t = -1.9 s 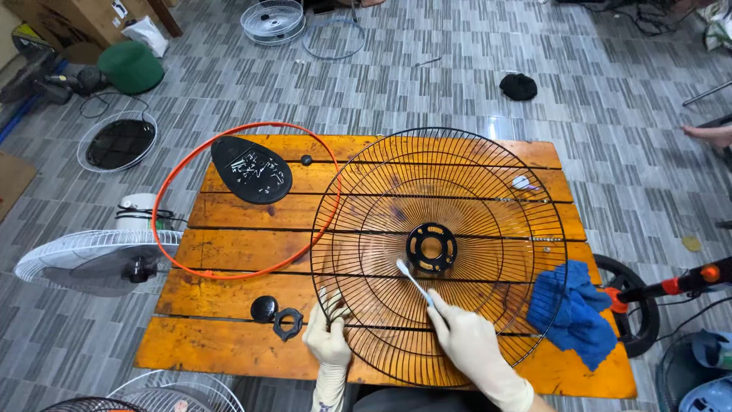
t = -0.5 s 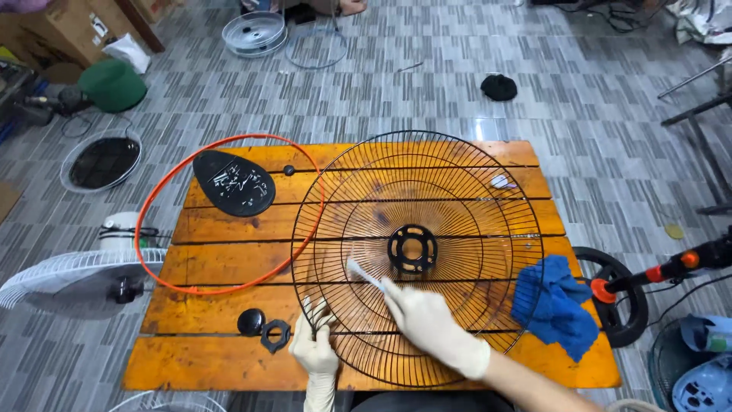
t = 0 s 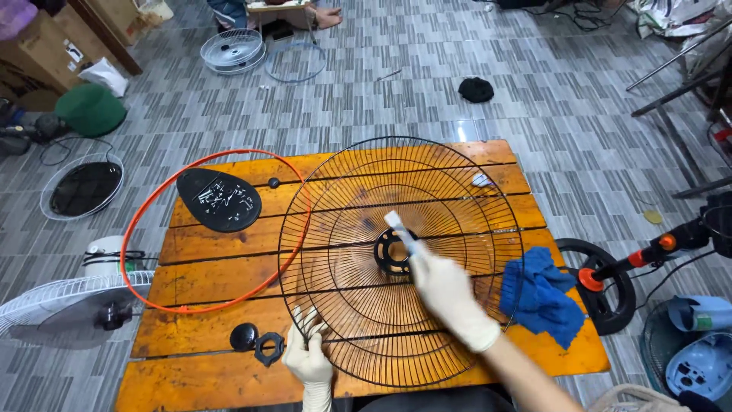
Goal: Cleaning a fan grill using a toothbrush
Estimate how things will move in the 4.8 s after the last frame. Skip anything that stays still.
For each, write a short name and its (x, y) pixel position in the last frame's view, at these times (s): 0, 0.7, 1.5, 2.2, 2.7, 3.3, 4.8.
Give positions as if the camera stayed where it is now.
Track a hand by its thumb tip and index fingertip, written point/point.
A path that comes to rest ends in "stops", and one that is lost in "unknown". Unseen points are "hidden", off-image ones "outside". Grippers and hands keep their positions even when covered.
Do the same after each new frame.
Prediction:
light blue toothbrush: (404, 235) (432, 301) (408, 272) (408, 225) (474, 250) (352, 222) (408, 320)
right hand: (416, 258)/(411, 242) (449, 300)/(445, 283) (427, 280)/(423, 263) (426, 239)/(426, 223) (486, 278)/(491, 257) (370, 245)/(370, 222) (435, 325)/(427, 308)

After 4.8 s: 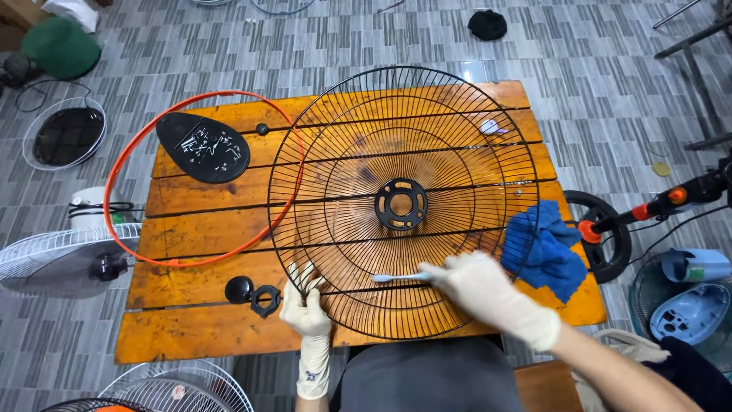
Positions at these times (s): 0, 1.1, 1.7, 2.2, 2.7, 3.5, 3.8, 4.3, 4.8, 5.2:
light blue toothbrush: (404, 277) (400, 266) (398, 258) (393, 257) (378, 279) (336, 221) (352, 265) (350, 201) (345, 186) (342, 225)
black wire fan grill: (401, 204) (398, 205) (394, 213) (391, 212) (387, 212) (385, 212) (382, 211) (387, 213) stops
left hand: (311, 290)/(310, 271) (313, 282)/(307, 265) (308, 273)/(297, 257) (331, 288)/(310, 273) (333, 298)/(302, 270) stops
right hand: (431, 282)/(423, 265) (425, 262)/(416, 253) (417, 258)/(420, 250) (415, 259)/(416, 251) (400, 285)/(395, 276) (349, 236)/(340, 217) (374, 288)/(360, 265) (362, 219)/(345, 186) (352, 204)/(352, 190) (356, 240)/(345, 219)

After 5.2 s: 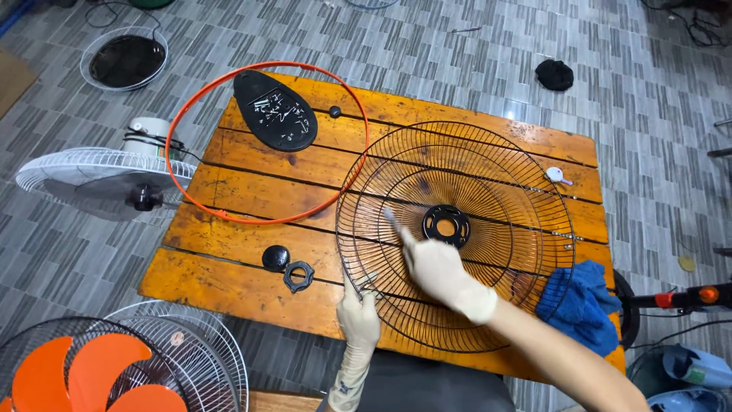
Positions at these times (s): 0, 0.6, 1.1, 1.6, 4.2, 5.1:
light blue toothbrush: (398, 227) (411, 206) (466, 292) (439, 154) (553, 46) (503, 205)
left hand: (367, 296)/(344, 264) (366, 293)/(344, 264) (365, 295)/(344, 265) (366, 303)/(345, 271) (370, 310)/(342, 281) (365, 301)/(339, 267)
right hand: (409, 246)/(402, 222) (418, 225)/(411, 191) (488, 306)/(470, 287) (448, 181)/(448, 162) (572, 83)/(572, 59) (507, 231)/(505, 207)

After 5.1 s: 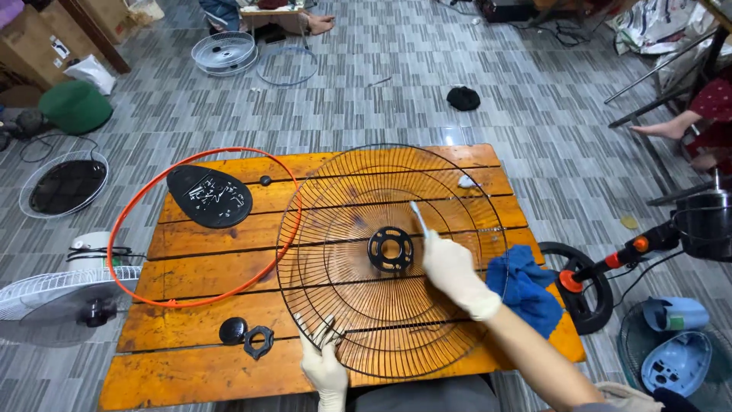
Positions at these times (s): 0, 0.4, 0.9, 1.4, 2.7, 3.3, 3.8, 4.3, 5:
light blue toothbrush: (421, 221) (407, 223) (405, 194) (430, 307) (421, 250) hidden hidden hidden (464, 251)
black wire fan grill: (391, 250) (391, 250) (393, 246) (391, 247) (397, 254) (390, 237) (385, 225) (395, 255) (403, 252)
right hand: (431, 242)/(423, 222) (412, 246)/(412, 235) (407, 219)/(411, 212) (451, 318)/(444, 302) (431, 279)/(431, 263) unknown

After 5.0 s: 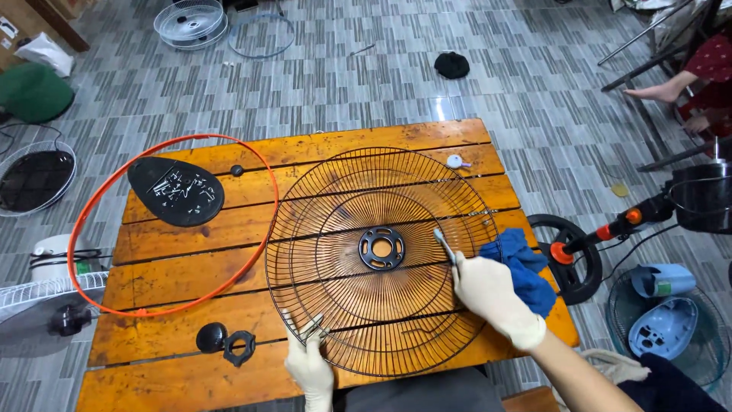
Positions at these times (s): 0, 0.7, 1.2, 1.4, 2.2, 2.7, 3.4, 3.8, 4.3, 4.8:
light blue toothbrush: (446, 246) (425, 232) (421, 220) (410, 227) (382, 263) (372, 256) (371, 274) (353, 285) (362, 300) (365, 307)
right hand: (456, 265)/(461, 266) (433, 252)/(435, 243) (433, 235)/(431, 224) (424, 245)/(421, 230) (401, 281)/(390, 261) (393, 276)/(387, 256) (388, 296)/(385, 278) (372, 305)/(366, 284) (380, 324)/(374, 304) (386, 326)/(376, 307)

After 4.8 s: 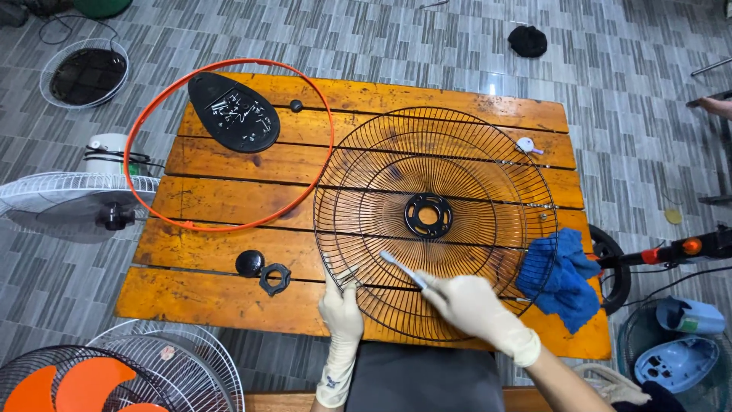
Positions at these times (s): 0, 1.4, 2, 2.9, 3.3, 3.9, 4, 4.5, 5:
light blue toothbrush: (405, 269) (438, 257) (449, 253) (466, 272) (478, 241) (498, 218) (494, 209) (455, 173) (401, 179)
right hand: (424, 292)/(415, 271) (467, 274)/(454, 260) (483, 263)/(465, 245) (494, 273)/(480, 263) (484, 266)/(481, 242) (492, 240)/(501, 220) (489, 232)/(495, 215) (455, 195)/(458, 184) (405, 202)/(404, 178)

